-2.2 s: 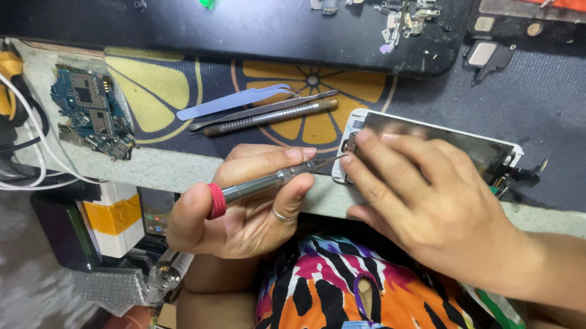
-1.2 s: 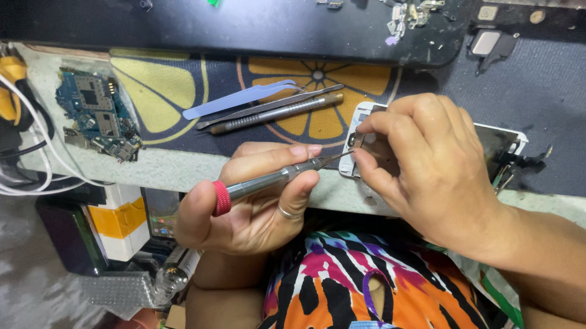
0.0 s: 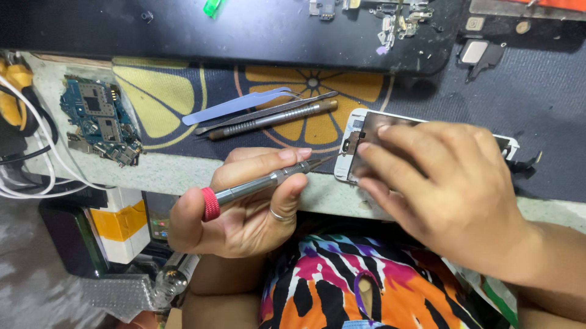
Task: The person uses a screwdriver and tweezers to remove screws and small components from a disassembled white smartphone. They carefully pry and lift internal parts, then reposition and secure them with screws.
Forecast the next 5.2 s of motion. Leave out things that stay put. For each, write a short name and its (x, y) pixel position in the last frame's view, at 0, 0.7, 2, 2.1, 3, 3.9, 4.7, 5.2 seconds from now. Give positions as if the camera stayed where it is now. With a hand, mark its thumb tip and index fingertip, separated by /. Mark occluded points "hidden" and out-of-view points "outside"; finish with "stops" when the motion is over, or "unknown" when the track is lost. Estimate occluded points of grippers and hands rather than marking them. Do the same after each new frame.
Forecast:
silver precision screwdriver with red cap: (266, 182) (279, 175) (293, 171) (294, 170) (322, 180) (328, 175) (339, 187) (330, 192)
left hand: (302, 177)/(194, 187) (310, 170)/(209, 174) (323, 169)/(248, 175) (323, 168)/(250, 172) (348, 170)/(310, 181) (351, 164)/(316, 180) (361, 182)/(356, 209) (323, 218)/(339, 188)
right hand: (367, 180)/(366, 150) (365, 186)/(353, 147) stops

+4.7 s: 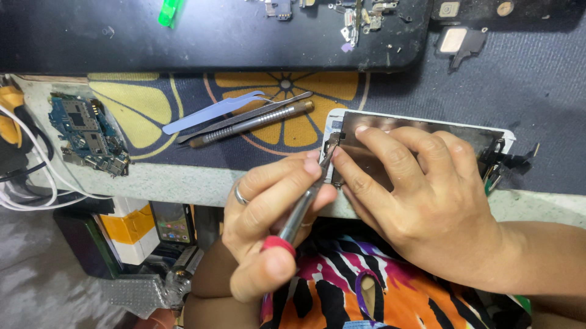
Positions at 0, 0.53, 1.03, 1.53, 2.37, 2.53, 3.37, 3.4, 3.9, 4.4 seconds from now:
left hand: (336, 191)/(305, 234) (296, 231)/(310, 200) (327, 206)/(310, 240) (326, 217)/(311, 245) (326, 199)/(305, 238) (323, 217)/(296, 248) (322, 186)/(288, 234) (322, 185)/(288, 232) (323, 182)/(285, 226) (325, 177)/(285, 209)

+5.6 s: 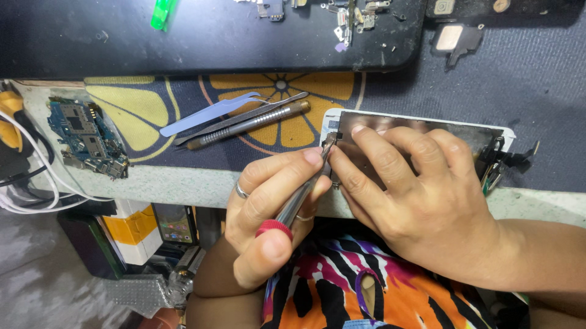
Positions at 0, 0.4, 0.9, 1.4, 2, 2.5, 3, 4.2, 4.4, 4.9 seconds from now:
silver precision screwdriver with red cap: (299, 195) (304, 193) (311, 184) (318, 179) (304, 183) (299, 186) (307, 186) (315, 188) (320, 182) (313, 182)
left hand: (331, 171)/(293, 211) (327, 172)/(309, 221) (339, 169)/(314, 213) (333, 189)/(314, 156) (334, 173)/(305, 206) (329, 176)/(293, 210) (340, 180)/(320, 221) (333, 228)/(330, 218) (329, 219)/(319, 194) (326, 215)/(320, 178)

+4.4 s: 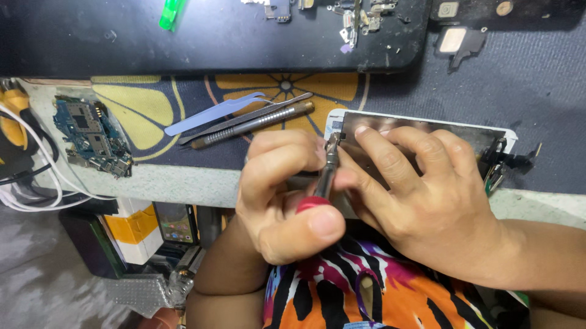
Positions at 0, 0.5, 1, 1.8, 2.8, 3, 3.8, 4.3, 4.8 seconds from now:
silver precision screwdriver with red cap: (325, 180) (318, 179) (242, 203) (242, 198) (234, 147) (242, 146) (252, 144) stops
left hand: (333, 217)/(325, 191) (331, 213)/(327, 175) (283, 185)/(206, 211) (277, 177)/(198, 218) (249, 146)/(165, 123) (257, 144)/(177, 120) (268, 143)/(188, 118) (262, 142)/(184, 117) (269, 140)/(189, 115)
right hand: (347, 192)/(344, 153) (347, 192)/(343, 150) (349, 187)/(333, 151) (347, 190)/(331, 158) stops

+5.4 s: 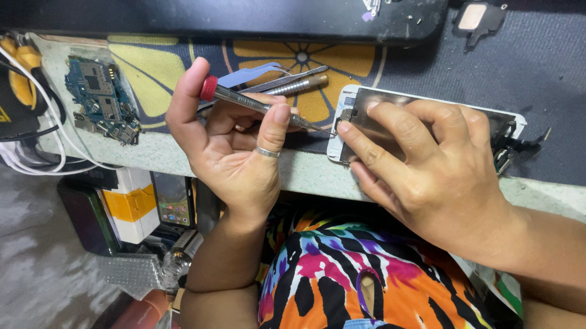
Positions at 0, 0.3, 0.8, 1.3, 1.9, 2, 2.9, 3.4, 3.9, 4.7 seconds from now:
silver precision screwdriver with red cap: (266, 110) (265, 109) (266, 117) (272, 118) (265, 136) (265, 136) (274, 179) stops
left hand: (283, 109)/(202, 75) (278, 108)/(200, 76) (281, 125)/(206, 78) (281, 124)/(204, 72) (285, 144)/(194, 109) (285, 145)/(195, 110) (301, 180)/(210, 186) stops
right hand: (357, 166)/(342, 128) (361, 168)/(349, 128) (355, 168)/(355, 145) (355, 166)/(356, 150) stops

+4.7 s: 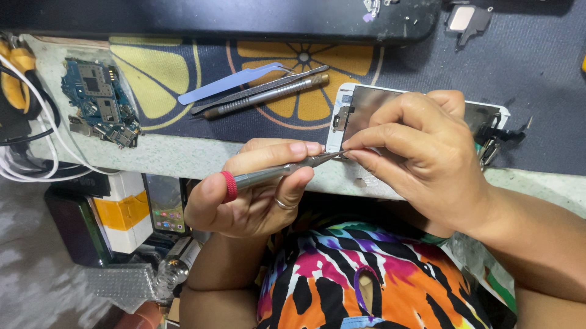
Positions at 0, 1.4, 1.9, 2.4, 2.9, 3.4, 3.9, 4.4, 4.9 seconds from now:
silver precision screwdriver with red cap: (282, 170) (302, 175) (309, 169) (312, 166) (318, 166) (325, 155) (317, 153) (322, 154) (331, 157)
left hand: (307, 173)/(219, 171) (322, 159)/(299, 183) (327, 157)/(299, 179) (331, 155)/(306, 176) (336, 154)/(320, 178) (342, 147)/(338, 162) (343, 144)/(322, 170) (355, 162)/(345, 174) (356, 174)/(341, 186)
right hand: (353, 159)/(353, 144) (356, 146)/(347, 120) (360, 145)/(350, 118) (361, 145)/(351, 119) (360, 145)/(350, 120) (360, 146)/(348, 119) (360, 150)/(350, 122) (359, 151)/(348, 122) (355, 169)/(361, 114)

